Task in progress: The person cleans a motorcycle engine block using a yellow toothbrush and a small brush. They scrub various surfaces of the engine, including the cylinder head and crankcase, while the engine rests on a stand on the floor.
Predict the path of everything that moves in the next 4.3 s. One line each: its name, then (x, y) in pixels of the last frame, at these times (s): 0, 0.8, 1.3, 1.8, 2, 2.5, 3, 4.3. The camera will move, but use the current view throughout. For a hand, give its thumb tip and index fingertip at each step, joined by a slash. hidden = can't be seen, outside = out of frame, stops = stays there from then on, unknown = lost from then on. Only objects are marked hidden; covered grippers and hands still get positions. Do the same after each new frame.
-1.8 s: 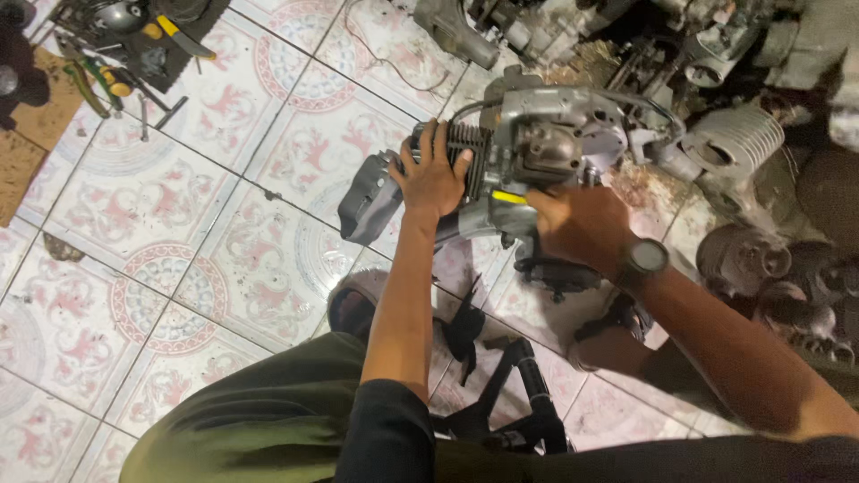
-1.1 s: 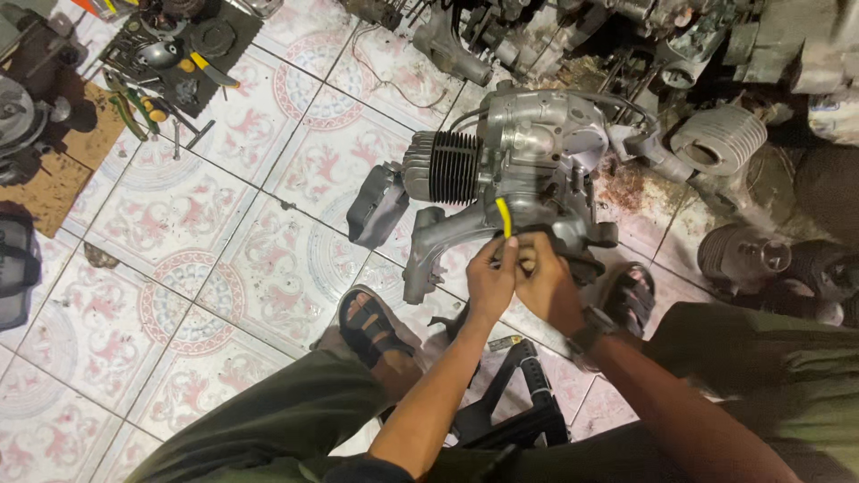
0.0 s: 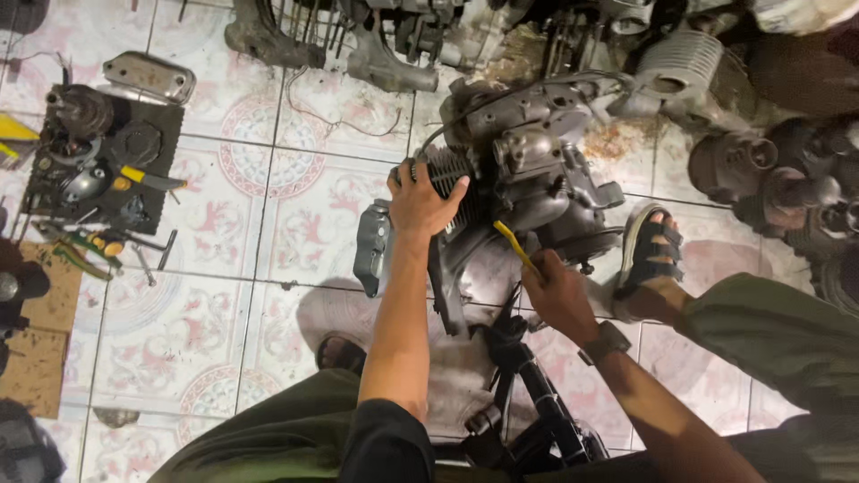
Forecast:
yellow-handled brush: (523, 255) (529, 240) (526, 236) (526, 245) (526, 245) (529, 241) (529, 243) (520, 230)
left hand: (466, 178)/(421, 166) (473, 199)/(426, 172) (473, 192)/(428, 170) (474, 198)/(428, 173) stops
right hand: (526, 270)/(532, 265) (528, 250)/(538, 245) (530, 251)/(540, 261) (528, 259)/(542, 266) (526, 258)/(538, 259) (532, 261)/(540, 256) (530, 258)/(541, 258) (520, 235)/(532, 239)

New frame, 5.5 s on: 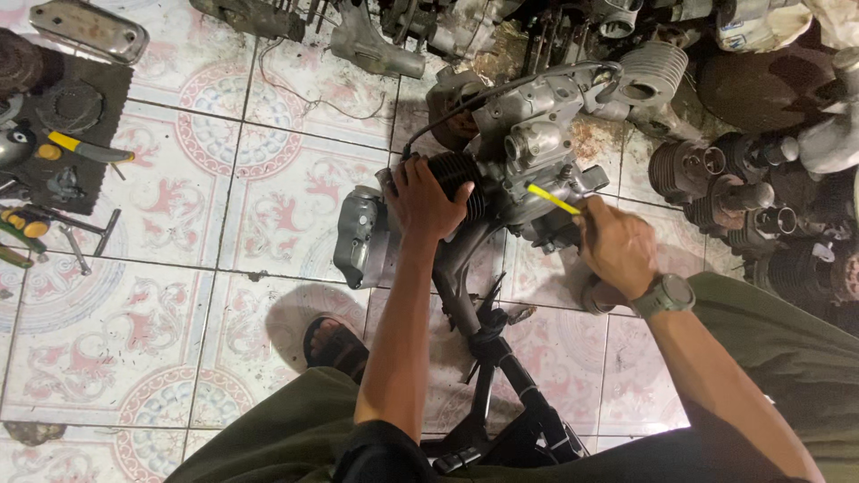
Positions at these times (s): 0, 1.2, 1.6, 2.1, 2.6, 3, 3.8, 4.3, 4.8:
yellow-handled brush: (566, 207) (575, 171) (595, 158) (587, 147) (572, 154) (573, 156) (602, 196) (536, 203) (536, 192)
right hand: (581, 223)/(584, 217) (595, 175)/(603, 182) (602, 159)/(619, 158) (590, 146)/(615, 133) (578, 157)/(594, 144) (578, 156)/(588, 142) (623, 229)/(609, 198) (533, 205)/(544, 204) (517, 195)/(537, 193)

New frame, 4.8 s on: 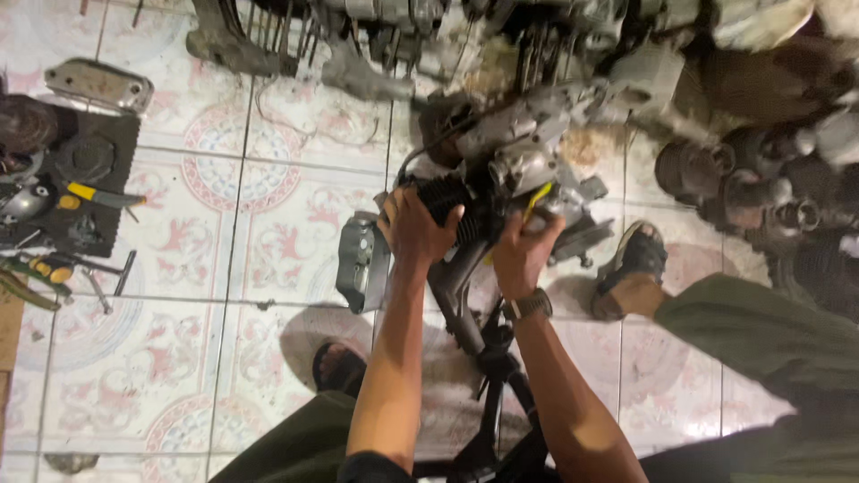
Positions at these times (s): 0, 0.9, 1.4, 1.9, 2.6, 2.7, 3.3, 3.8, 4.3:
yellow-handled brush: (528, 212) (528, 212) (512, 216) (524, 213) (579, 204) (591, 183) (592, 152) (566, 164) (545, 175)
left hand: (458, 204)/(408, 185) (469, 199)/(417, 178) (461, 208)/(416, 192) (468, 213)/(424, 198) (451, 204)/(411, 191) (447, 197)/(410, 192) (439, 192)/(412, 188) (442, 192)/(416, 184) (443, 188)/(415, 182)
right hand: (509, 217)/(529, 214) (516, 216)/(530, 210) (494, 225)/(507, 220) (514, 223)/(524, 215) (593, 214)/(592, 208) (601, 183)/(596, 185) (593, 159)/(600, 155) (567, 174)/(576, 161) (548, 181)/(556, 175)

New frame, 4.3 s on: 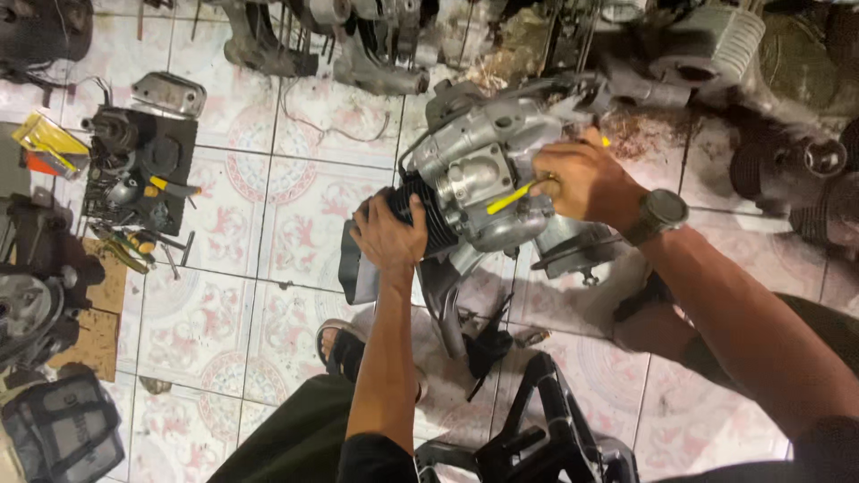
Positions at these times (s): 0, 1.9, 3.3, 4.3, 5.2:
yellow-handled brush: (534, 185) (515, 209) (539, 206) (536, 204) (550, 205)
right hand: (539, 192)/(547, 185) (521, 214)/(529, 229) (561, 203)/(562, 221) (538, 211)/(550, 229) (569, 216)/(576, 233)

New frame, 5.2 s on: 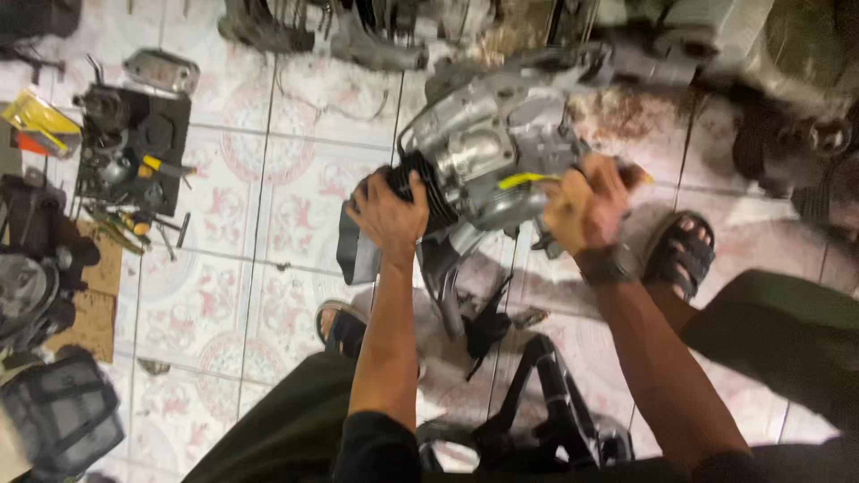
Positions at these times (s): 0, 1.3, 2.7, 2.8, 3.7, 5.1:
yellow-handled brush: (553, 180) (561, 181) (564, 178) (546, 179) (565, 177) (548, 288)
left hand: (415, 177)/(388, 170) (415, 181)/(389, 175) (413, 178)/(387, 173) (414, 178)/(389, 172) (414, 180)/(389, 173) (430, 231)/(391, 202)
right hand: (572, 191)/(579, 209) (535, 177)/(539, 199) (599, 170)/(592, 192) (554, 176)/(564, 199) (561, 174)/(565, 194) (548, 285)/(557, 276)

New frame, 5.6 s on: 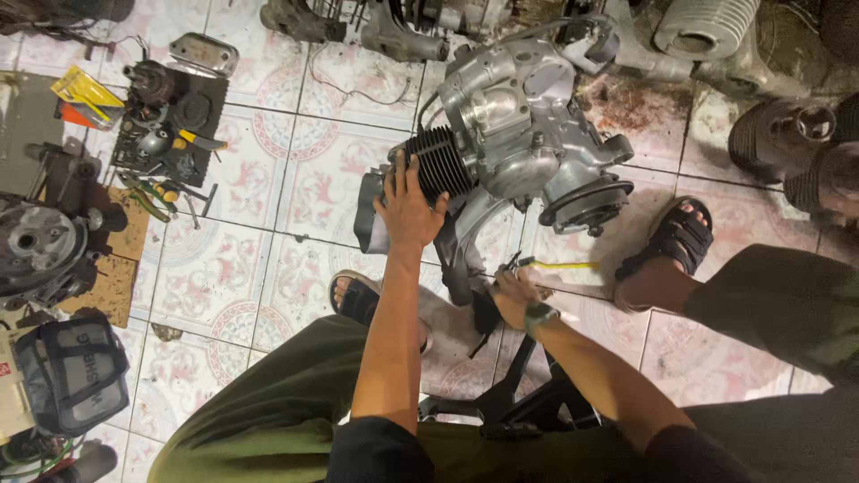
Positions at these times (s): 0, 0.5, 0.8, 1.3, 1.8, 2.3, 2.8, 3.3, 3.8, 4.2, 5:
black rag: (487, 310) (536, 229) (588, 149) (557, 124) (563, 121) (530, 157) (516, 149) stops
left hand: (444, 197)/(415, 160) (437, 176)/(414, 164) (434, 155)/(413, 156) (439, 140)/(428, 138) (441, 139)/(435, 134) (516, 162)/(509, 161) (518, 167)/(515, 154) (517, 178)/(528, 157) (520, 157)/(528, 147) (521, 167)/(529, 144) (516, 172)/(527, 146)
right hand: (484, 293)/(492, 283) (519, 236)/(525, 232) (578, 142)/(590, 125) (552, 139)/(539, 137) (568, 132)/(555, 124) (557, 152)/(550, 144) (569, 151)/(562, 134) (563, 156)/(560, 134) (566, 151)/(566, 134) (552, 156)/(555, 137) (571, 157)/(576, 130)

